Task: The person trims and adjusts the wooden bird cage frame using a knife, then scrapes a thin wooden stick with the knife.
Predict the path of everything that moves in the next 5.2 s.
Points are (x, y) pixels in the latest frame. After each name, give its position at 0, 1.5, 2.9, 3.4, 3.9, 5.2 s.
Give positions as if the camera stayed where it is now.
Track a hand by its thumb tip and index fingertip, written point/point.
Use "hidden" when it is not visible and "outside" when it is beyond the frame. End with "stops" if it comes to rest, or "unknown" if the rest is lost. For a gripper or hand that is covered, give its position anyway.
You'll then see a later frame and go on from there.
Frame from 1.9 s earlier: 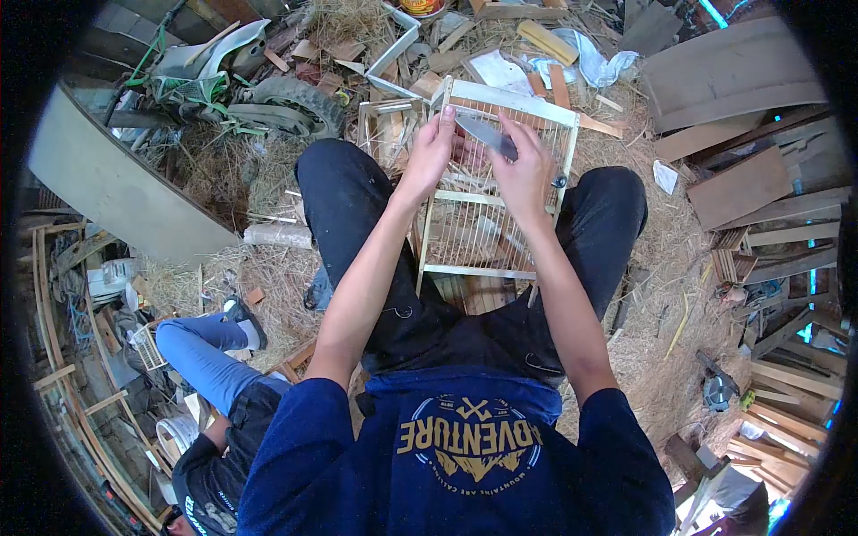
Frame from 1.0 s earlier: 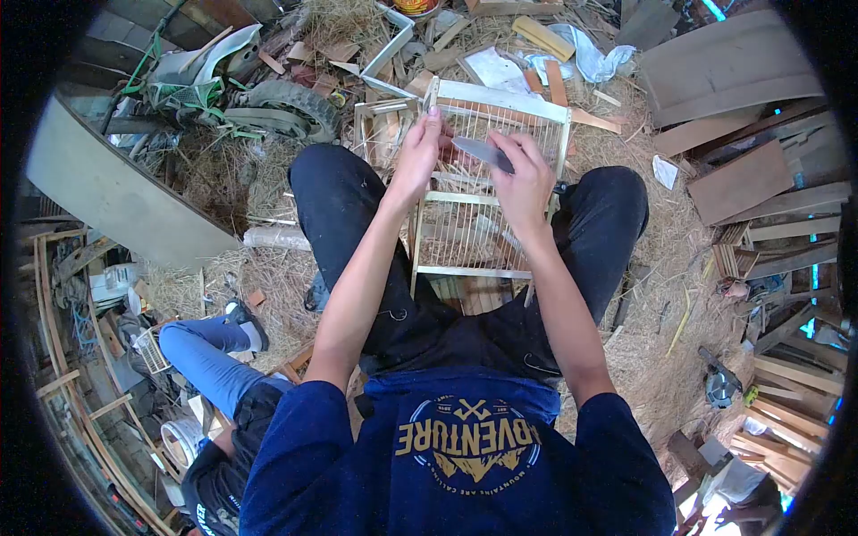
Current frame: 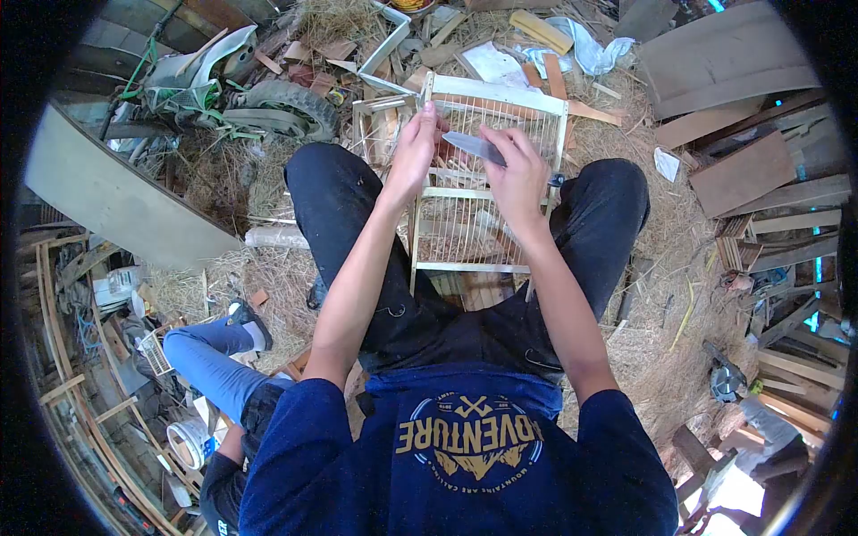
knife with dark handle: (485, 150) (480, 155) (549, 146) (518, 131) (532, 128) (552, 134)
left hand: (427, 103)/(446, 127) (425, 104)/(446, 129) (458, 123)/(445, 124) (441, 115)/(446, 125) (444, 115)/(446, 123) (461, 125)/(442, 134)
right hand: (487, 156)/(484, 130) (481, 162)/(479, 138) (558, 121)/(551, 117) (547, 118)/(534, 116) (569, 121)/(552, 122) (588, 127)/(574, 127)

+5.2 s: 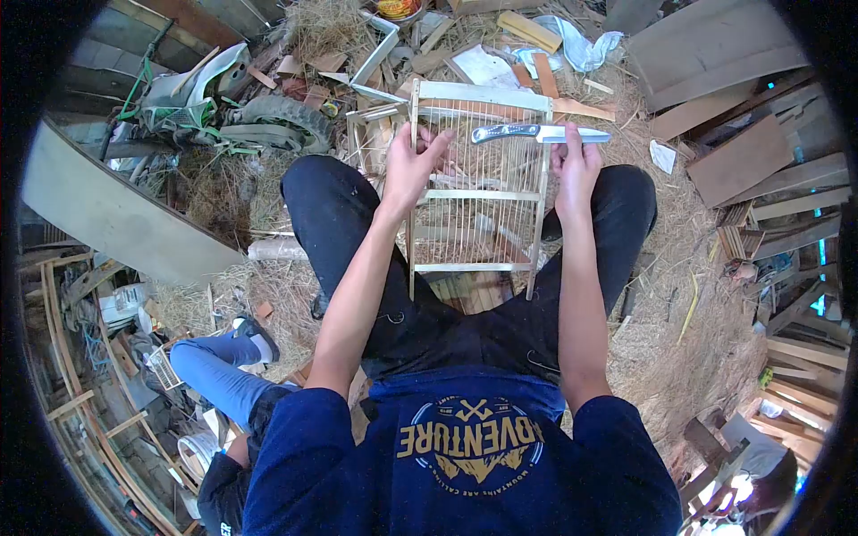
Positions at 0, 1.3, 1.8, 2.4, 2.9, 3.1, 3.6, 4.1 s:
knife with dark handle: (539, 134) (595, 148) (580, 151) (581, 152) (479, 190) (490, 176) (515, 145) (556, 140)
left hand: (447, 131)/(430, 140) (430, 126)/(429, 152) (428, 125)/(433, 142) (432, 126)/(436, 147) (421, 122)/(440, 140) (426, 122)/(439, 141) (437, 124)/(445, 132) (460, 151)/(452, 137)
right hand: (574, 123)/(560, 125) (630, 145)/(610, 144) (606, 140)/(588, 144) (591, 143)/(585, 139) (480, 184)/(473, 170) (474, 189)/(474, 179) (530, 135)/(518, 133) (577, 131)/(567, 129)

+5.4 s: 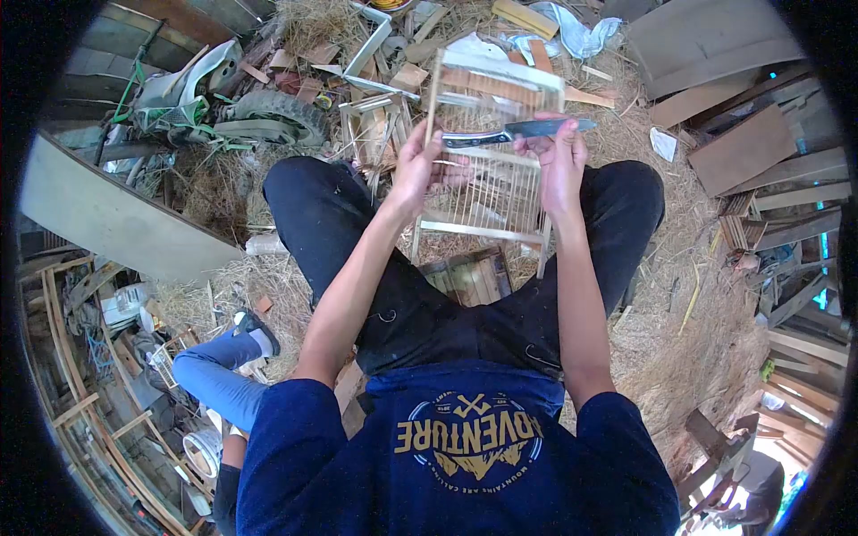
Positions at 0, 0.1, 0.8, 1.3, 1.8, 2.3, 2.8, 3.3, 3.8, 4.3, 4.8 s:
wooden bird cage frame: (491, 151) (482, 137) (447, 116) (440, 112) (446, 113) (448, 112) (446, 111) (439, 109) (441, 112) (452, 107) (472, 148)
knife with dark handle: (516, 131) (510, 139) (470, 158) (534, 127) (534, 135) (545, 144) (552, 142) (571, 143) (546, 160) hidden hidden
left hand: (440, 135)/(442, 123) (427, 126)/(427, 114) (394, 116)/(398, 106) (385, 118)/(386, 106) (388, 119)/(391, 106) (390, 117)/(393, 105) (392, 117)/(393, 102) (388, 116)/(386, 100) (419, 128)/(404, 103) (478, 168)/(486, 138) (457, 138)/(433, 106)
right hand: (574, 120)/(534, 120) (564, 121)/(524, 123) (515, 122)/(507, 126) (588, 115)/(576, 116) (596, 119)/(578, 121) (584, 121)/(574, 114) (594, 124)/(586, 115) (611, 132)/(603, 124) (589, 113)/(575, 102) (501, 118)/(528, 117) (518, 130)/(534, 120)

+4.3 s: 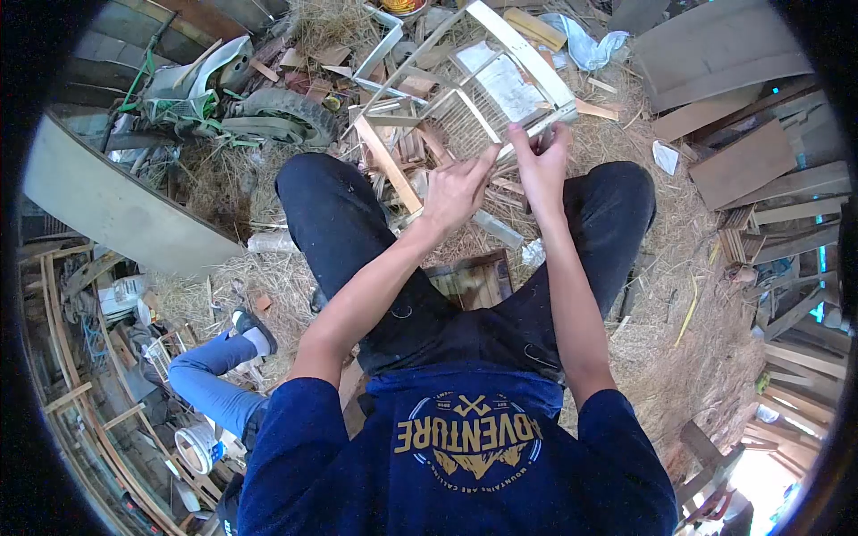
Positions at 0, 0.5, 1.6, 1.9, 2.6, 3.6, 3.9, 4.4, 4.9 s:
wooden bird cage frame: (463, 114) (481, 154) (480, 176) (481, 166) (475, 92) (464, 95) stops
knife with dark handle: hidden hidden hidden hidden hidden hidden (498, 198) (477, 180) (500, 190)
left hand: (487, 174)/(496, 145) (468, 143)/(446, 111) (422, 125)/(428, 128) (418, 119)/(425, 120) (420, 114)/(426, 124) (427, 194)/(426, 194) (424, 191)/(426, 192) (410, 156)/(409, 160) (403, 162)/(404, 164)
right hand: (512, 127)/(537, 126) (528, 139)/(543, 130) (549, 139)/(554, 142) (551, 137)/(558, 142) (525, 142)/(533, 142) (490, 167)/(490, 157) (482, 153)/(478, 148) (463, 155)/(459, 154) (491, 153)/(482, 151)

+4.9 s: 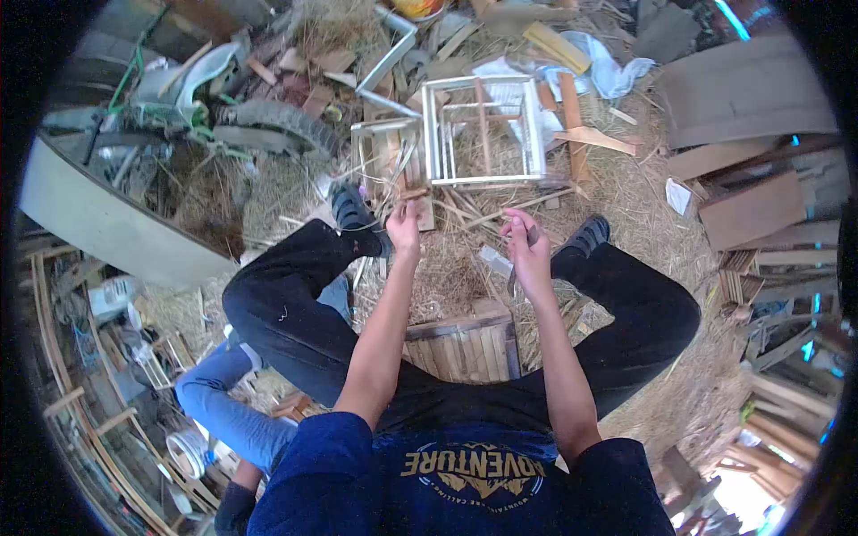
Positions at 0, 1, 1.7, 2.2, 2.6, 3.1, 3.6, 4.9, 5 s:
knife with dark handle: (520, 261) (618, 278) (617, 265) (688, 294) (702, 295) (713, 289) (693, 290) hidden hidden
small wooden sliver: (412, 196) hidden (597, 265) (595, 267) (653, 275) (687, 268) hidden hidden hidden
left hand: (411, 201)/(411, 200) (606, 326)/(611, 309) (598, 275)/(599, 263) (591, 269)/(593, 261) (649, 286)/(648, 271) (682, 281)/(679, 267) (653, 231)/(650, 224) (622, 177)/(621, 175) (621, 174)/(621, 171)
right hand: (515, 219)/(504, 213) (616, 280)/(597, 270) (609, 272)/(604, 261) (683, 306)/(692, 290) (697, 310)/(705, 296) (709, 299)/(715, 288) (685, 297)/(698, 290) (649, 188)/(653, 177) (647, 186)/(650, 177)

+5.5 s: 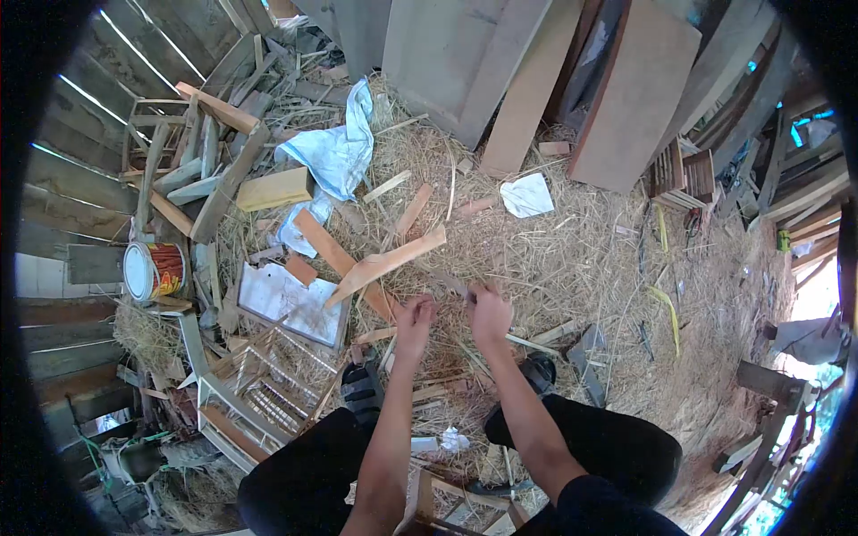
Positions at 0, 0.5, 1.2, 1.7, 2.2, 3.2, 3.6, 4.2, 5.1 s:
wooden bird cage frame: (268, 395) (268, 395) (268, 395) (268, 395) (268, 395) (268, 395) (262, 392) (251, 433) (257, 463)
knife with dark handle: (463, 289) (476, 461) outside hidden outside (267, 504) (252, 496) (228, 483) hidden
long thin wooden stick: (450, 208) (438, 412) outside outside outside (271, 475) (273, 415) (260, 456) (265, 486)
left hand: (428, 303)/(431, 298) (445, 448)/(436, 420) unknown
right hand: (471, 302)/(474, 298) (449, 470)/(447, 469) outside unknown

